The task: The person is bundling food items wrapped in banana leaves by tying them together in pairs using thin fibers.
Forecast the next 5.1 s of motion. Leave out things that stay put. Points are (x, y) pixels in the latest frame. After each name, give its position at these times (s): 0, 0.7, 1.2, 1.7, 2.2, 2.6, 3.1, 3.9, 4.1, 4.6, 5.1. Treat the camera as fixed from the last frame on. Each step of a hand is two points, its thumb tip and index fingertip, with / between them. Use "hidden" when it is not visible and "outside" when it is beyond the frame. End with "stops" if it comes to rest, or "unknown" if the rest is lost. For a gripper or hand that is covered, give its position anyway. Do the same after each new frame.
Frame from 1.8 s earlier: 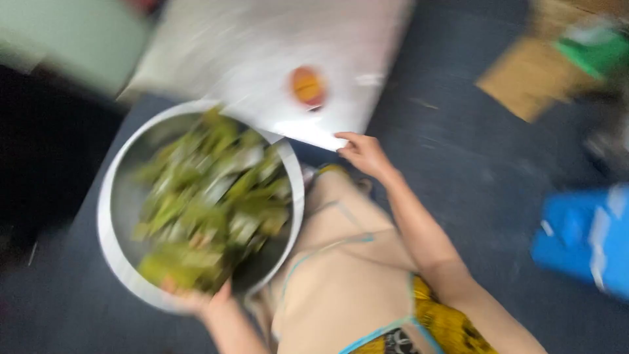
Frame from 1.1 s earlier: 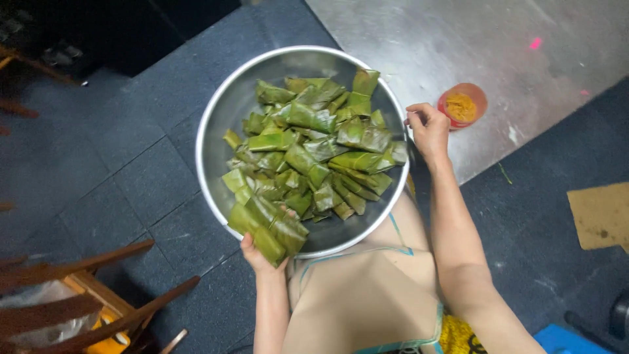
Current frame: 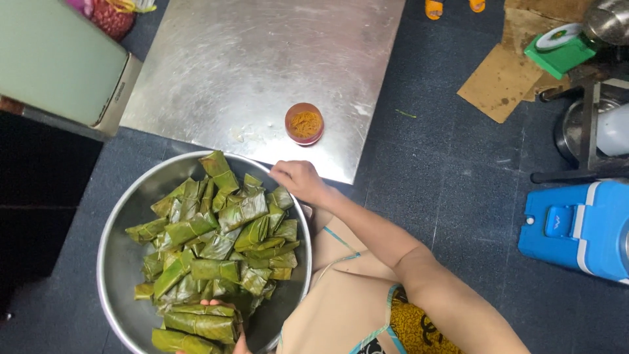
bundle of banana-leaf packets: (207, 327) (214, 329) (222, 330) (218, 336) (235, 319) (248, 286) (259, 288) (252, 326) (265, 303) (280, 306) (300, 311)
thin yellow rubber band: hidden hidden hidden hidden (318, 112) (278, 200) (264, 244) (274, 241) (268, 258) (274, 267) (295, 282)
right hand: (272, 172)/(271, 175) (284, 166)/(273, 156) (290, 168)/(281, 165) (312, 117)/(313, 113) (317, 112)/(318, 111) (277, 192)/(273, 188) (264, 227)/(265, 225) (290, 187)/(295, 193) (284, 222)/(280, 218) (293, 259)/(254, 246) (320, 317)/(253, 274)

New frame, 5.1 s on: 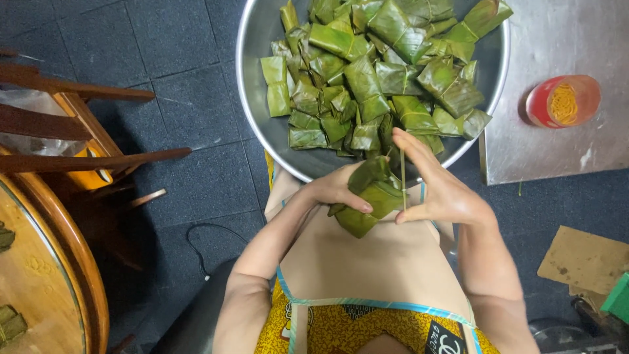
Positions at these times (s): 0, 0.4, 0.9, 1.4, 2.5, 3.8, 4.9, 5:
bundle of banana-leaf packets: (368, 197) (355, 192) (386, 129) (369, 109) (320, 131) (307, 109) (295, 108) (294, 106)
thin yellow rubber band: (403, 182) (361, 215) hidden hidden hidden hidden hidden hidden
glossy banana-leaf packet: (450, 87) (450, 87) (450, 87) (450, 87) (450, 87) (433, 13) (338, 109) (342, 97)
left hand: (371, 217)/(391, 169) (360, 189)/(383, 167) (399, 165)/(380, 88) (328, 89)/(375, 74) (336, 165)/(311, 122) (329, 97)/(322, 71) (295, 125)/(280, 115) (294, 120)/(281, 113)
right hand: (391, 225)/(394, 134) (379, 258)/(366, 236) (373, 169)/(399, 93) (366, 134)/(412, 76) (331, 150)/(349, 87) (427, 51)/(441, 12) (336, 114)/(340, 79) (329, 103)/(342, 74)

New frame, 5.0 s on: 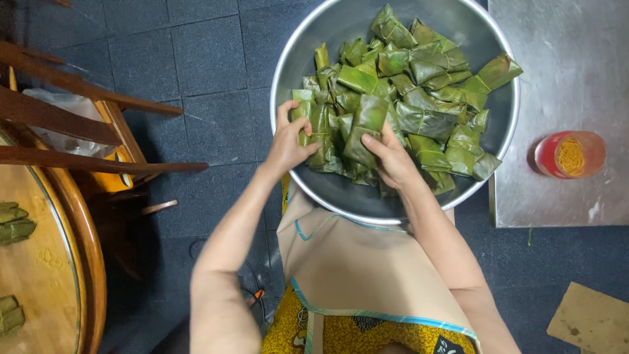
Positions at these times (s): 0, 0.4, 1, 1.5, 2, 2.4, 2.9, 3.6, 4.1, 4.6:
bundle of banana-leaf packets: (319, 133) (328, 109) (354, 117) (351, 129) (345, 125) (330, 128) (325, 139) (324, 127) (311, 122) (307, 119)
glossy banana-leaf packet: (367, 129) (363, 108) (389, 122) (377, 109) (381, 92) (354, 111) (343, 134) (319, 111) (306, 114) (297, 103)
left hand: (318, 145)/(307, 138) (327, 105)/(316, 111) (365, 108)/(358, 113) (355, 116)/(360, 107) (354, 123)/(340, 121) (334, 133)/(325, 123) (319, 142)/(315, 122) (328, 123)/(323, 112) (321, 127)/(309, 114) (325, 125)/(311, 125)
right hand: (354, 133)/(367, 108) (347, 109)/(367, 87) (382, 133)/(390, 111) (366, 120)/(384, 108) (380, 90)/(381, 75) (354, 117)/(364, 88) (346, 132)/(341, 114) (326, 118)/(321, 96) (325, 106)/(332, 89) (311, 112)/(312, 102)

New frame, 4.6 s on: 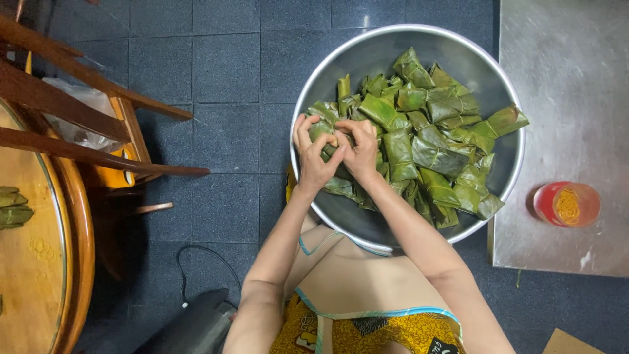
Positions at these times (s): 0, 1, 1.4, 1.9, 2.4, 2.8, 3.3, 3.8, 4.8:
bundle of banana-leaf packets: (331, 138) (372, 143) (393, 145) (436, 172) (381, 180) (330, 160) (348, 163) (341, 158) (336, 169)
dark banana-leaf packet: (438, 157) (438, 157) (438, 157) (438, 157) (438, 157) (439, 152) (439, 146) (387, 153) (329, 159)
left hand: (348, 146)/(334, 144) (326, 139)/(360, 120) (361, 126)/(386, 120) (402, 140)/(428, 144) (372, 140)/(384, 139) (340, 149)/(352, 146) (323, 159)/(322, 152) (326, 158)/(331, 148) (328, 188)/(321, 180)
right hand: (335, 131)/(337, 123) (372, 190)/(413, 114) (390, 199)/(472, 143) (419, 203)/(482, 182) (361, 210)/(381, 160) (394, 164)/(402, 123) (440, 169)/(451, 153) (396, 176)/(392, 144) (341, 167)/(345, 169)

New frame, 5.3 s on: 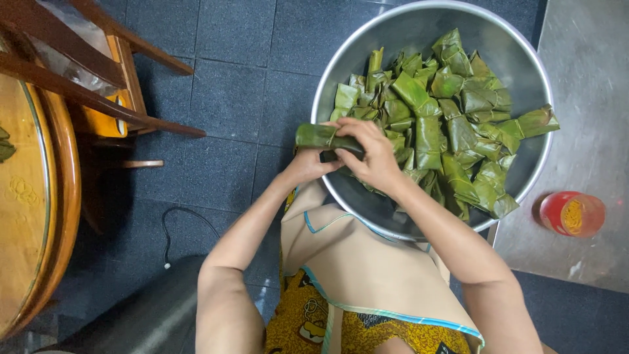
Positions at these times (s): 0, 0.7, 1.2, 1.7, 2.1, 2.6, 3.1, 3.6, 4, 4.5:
bundle of banana-leaf packets: (356, 153) (348, 148) (351, 141) (354, 140) (352, 141) (358, 147) (359, 143) (359, 148) (368, 141) (367, 142)
thin yellow rubber band: hidden (337, 155) (345, 148) (347, 148) (348, 149) (352, 150) (353, 151) hidden hidden hidden
dark banana-leaf packet: (327, 138) (340, 142) (346, 136) (358, 130) (354, 131) (356, 134) (357, 131) hidden hidden hidden
green banana-leaf packet: (429, 143) (429, 143) (429, 143) (429, 143) (429, 143) (429, 143) (427, 132) (366, 110) (413, 138) (401, 133)
left hand: (343, 158)/(340, 154) (315, 153)/(310, 152) (329, 124)/(326, 128) (330, 137)/(338, 129) (334, 132)/(333, 131) (339, 136)/(340, 135) (340, 137)/(340, 134) (354, 149)/(349, 128) (356, 145)/(353, 150) (352, 167)/(348, 160)
right hand: (339, 149)/(338, 134) (369, 150)/(357, 143) (371, 150)/(360, 147) (374, 141)/(357, 102) (369, 125)/(365, 102) (363, 129)/(353, 112) (413, 152)/(436, 118) (379, 113)/(376, 97) (420, 138)/(423, 128) (394, 141)/(393, 124)

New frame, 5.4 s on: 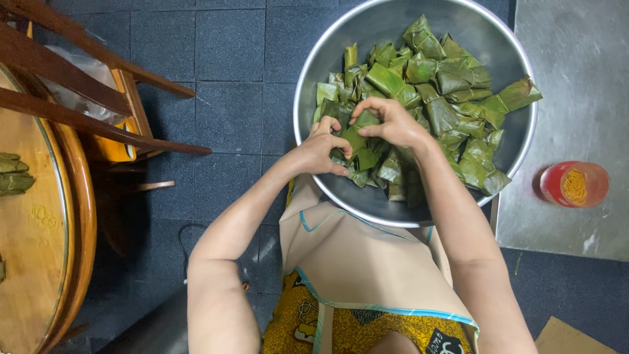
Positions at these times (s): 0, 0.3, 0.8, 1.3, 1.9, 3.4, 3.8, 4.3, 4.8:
bundle of banana-leaf packets: (354, 140) (354, 142) (346, 135) (380, 128) (372, 137) (387, 144) (392, 143) (393, 145) (350, 144)
thin yellow rubber band: hidden hidden (346, 138) (357, 127) hidden hidden hidden hidden (339, 141)
green banana-leaf packet: (362, 128) (363, 145) (352, 136) hidden hidden hidden hidden hidden hidden
left hand: (348, 176)/(345, 158) (350, 169)/(346, 153) (344, 127)/(317, 111) (331, 169)/(335, 116) (333, 111)/(371, 104) (352, 107)/(392, 92) (358, 110)/(394, 96) (360, 111)/(394, 99) (319, 130)/(323, 125)
right hand: (360, 138)/(354, 116) (347, 122)/(337, 112) (357, 141)/(391, 116) (369, 148)/(430, 110) (426, 190)/(439, 162) (396, 203)/(427, 169) (396, 197)/(422, 159) (390, 200)/(406, 155) (460, 122)/(472, 101)

